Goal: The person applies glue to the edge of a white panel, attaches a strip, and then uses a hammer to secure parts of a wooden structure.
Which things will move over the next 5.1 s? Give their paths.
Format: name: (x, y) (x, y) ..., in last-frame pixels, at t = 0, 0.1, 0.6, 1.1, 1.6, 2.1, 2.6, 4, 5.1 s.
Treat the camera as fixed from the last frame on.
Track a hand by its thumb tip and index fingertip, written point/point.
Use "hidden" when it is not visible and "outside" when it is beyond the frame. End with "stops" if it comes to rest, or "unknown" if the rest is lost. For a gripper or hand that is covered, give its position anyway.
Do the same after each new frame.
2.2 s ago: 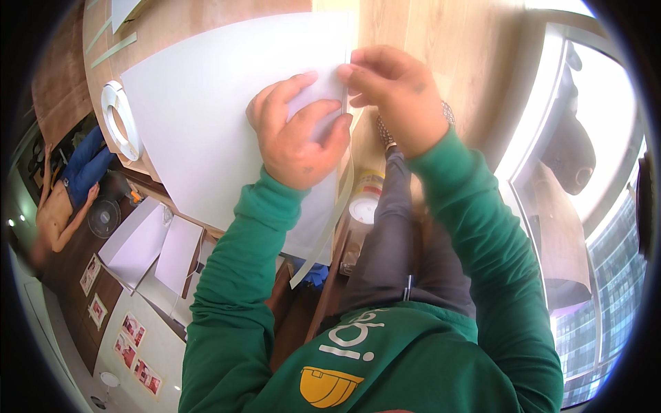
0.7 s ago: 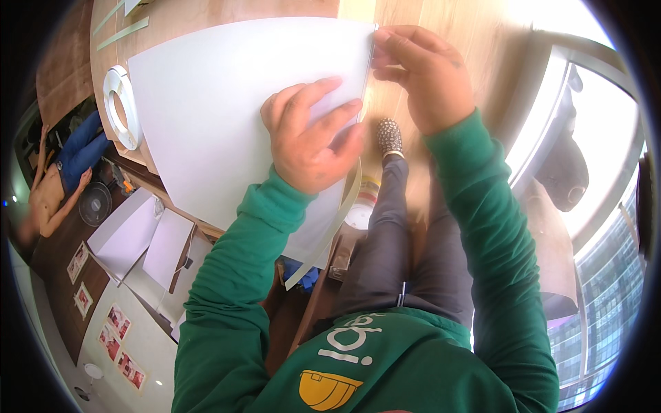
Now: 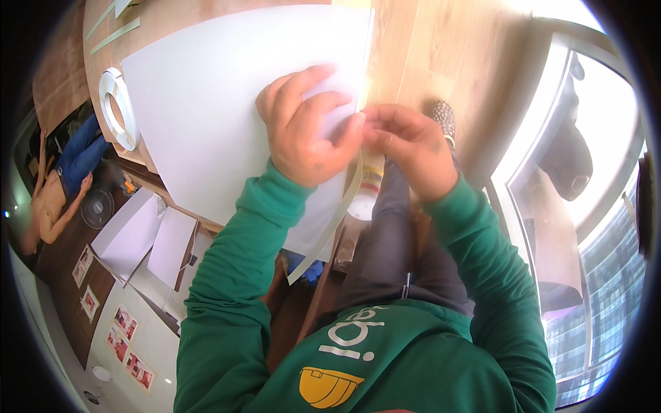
white edge banding strip: (360, 139) (361, 141) (357, 146) (355, 142) (363, 138) (357, 152) (356, 146) (347, 168) (348, 180)
left hand: (346, 115)/(343, 97) (344, 114)/(343, 97) (323, 111)/(323, 87) (322, 109)/(322, 85) (339, 134)/(334, 113) (343, 224)/(333, 212) (354, 226)/(351, 224) (342, 234)/(336, 241) (339, 237)/(332, 248)
right hand: (368, 129)/(363, 118) (364, 138)/(360, 123) (353, 140)/(355, 126) (351, 138)/(356, 127) (355, 132)/(359, 125) (352, 129)/(359, 121) (356, 126)/(359, 119) (344, 168)/(347, 159) (344, 182)/(347, 174)

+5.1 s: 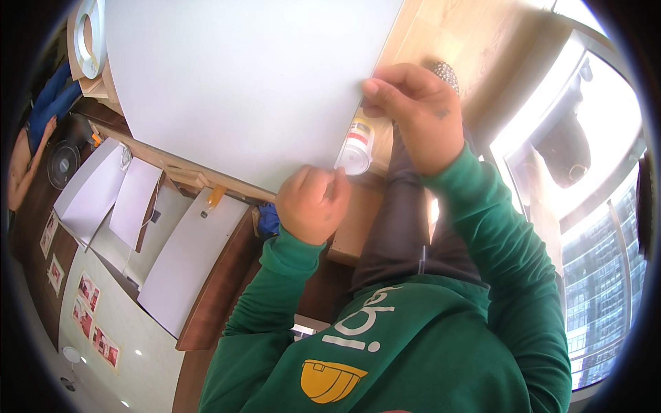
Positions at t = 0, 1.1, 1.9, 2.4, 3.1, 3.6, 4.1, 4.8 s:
white edge banding strip: (366, 91) (368, 114) (374, 111) (384, 104) (376, 73) (372, 103) (388, 118) (419, 86)
left hand: (337, 172)/(328, 185) (317, 206)/(325, 192) (323, 207)/(328, 193) (318, 212)/(328, 194) (320, 202)/(326, 190) (316, 212)/(319, 198) (319, 218)/(318, 202) (330, 204)/(330, 193)
right hand: (368, 83)/(368, 79) (351, 135)/(353, 124) (354, 131)/(357, 119) (358, 153)/(357, 138) (431, 105)/(426, 95) (470, 49)/(461, 47) outside unknown

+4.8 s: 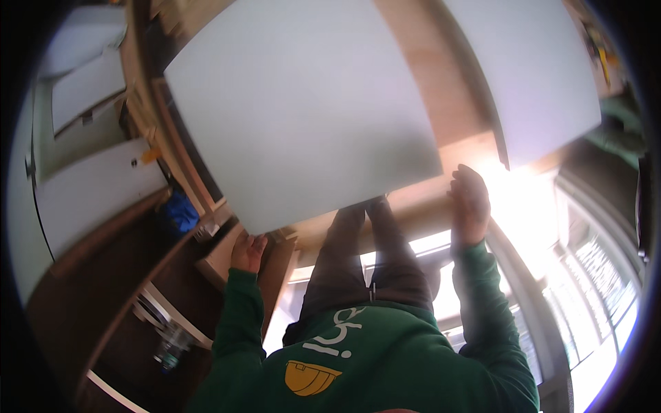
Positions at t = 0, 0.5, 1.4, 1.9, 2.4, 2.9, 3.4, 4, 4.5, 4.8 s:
white edge banding strip: (346, 208) (334, 207) (308, 217) (300, 217) (297, 219) (293, 226) (296, 220) (304, 205) (298, 213) (297, 218)
left hand: (250, 239)/(252, 231) (259, 234)/(263, 225) (257, 231)/(262, 221) (253, 226)/(259, 218) (251, 226)/(258, 220) (245, 231)/(256, 228) (250, 230)/(255, 220) (286, 210)/(283, 201) (291, 215)/(289, 209) (281, 222)/(279, 217)
right hand: (455, 182)/(458, 167) (274, 139)/(258, 125) (255, 144)/(235, 128) (250, 144)/(231, 126) stops

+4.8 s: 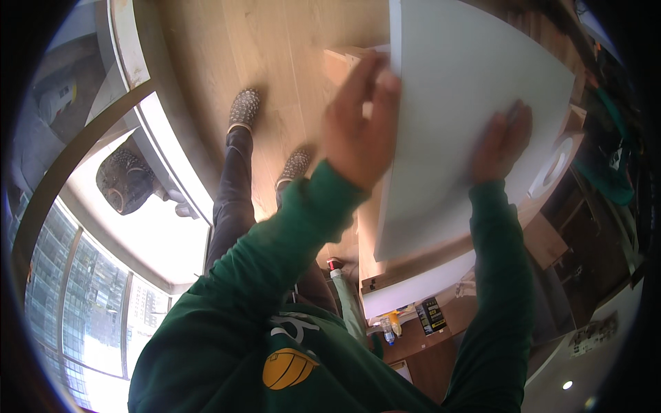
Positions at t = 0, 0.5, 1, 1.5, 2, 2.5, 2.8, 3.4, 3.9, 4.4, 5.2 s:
white edge banding strip: (393, 124) (395, 133) (396, 122) (399, 123) (402, 115) (405, 105) (397, 112) (395, 117) (398, 116) (396, 117) (404, 119)
left hand: (395, 81)/(384, 60) (400, 38)/(393, 30) (394, 7)/(398, 6) (423, 78)/(406, 58) (436, 69)/(415, 53) outside/(420, 2) (411, 0)/(425, 6) (404, 16)/(420, 12) outside/(415, 3) outside (419, 177)/(392, 127)

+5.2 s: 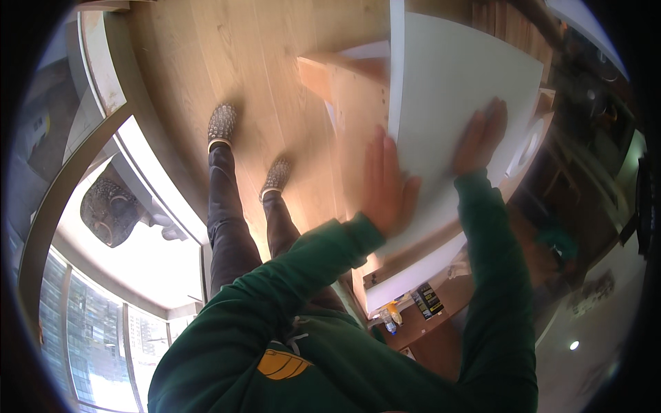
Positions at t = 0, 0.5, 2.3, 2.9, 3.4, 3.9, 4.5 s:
white edge banding strip: (393, 126) (391, 143) (381, 140) (383, 156) (378, 154) (355, 141) (371, 176)
left hand: (411, 177)/(384, 136) (401, 238)/(380, 202) (390, 140)/(384, 125) (376, 188)/(366, 184) (372, 239)/(366, 233) (361, 248)/(354, 244) (342, 278)/(337, 275)
right hand: (478, 114)/(496, 99) (479, 114)/(494, 97) (474, 115)/(494, 99) (476, 117)/(495, 104) (476, 114)/(496, 103) (462, 106)/(485, 93) (462, 111)/(479, 96)

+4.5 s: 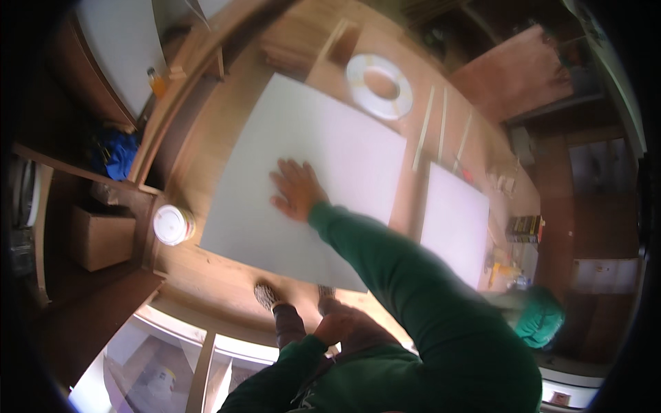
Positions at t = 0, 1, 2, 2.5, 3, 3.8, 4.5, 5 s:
left hand: (354, 323)/(356, 323) (475, 249)/(473, 244) unknown
right hand: (275, 199)/(276, 173) (525, 297)/(534, 262) (392, 344)/(390, 341) (377, 374)/(371, 376) (393, 361)/(389, 362) (452, 344)/(446, 348) (446, 339)/(446, 343) (468, 315)/(466, 314)

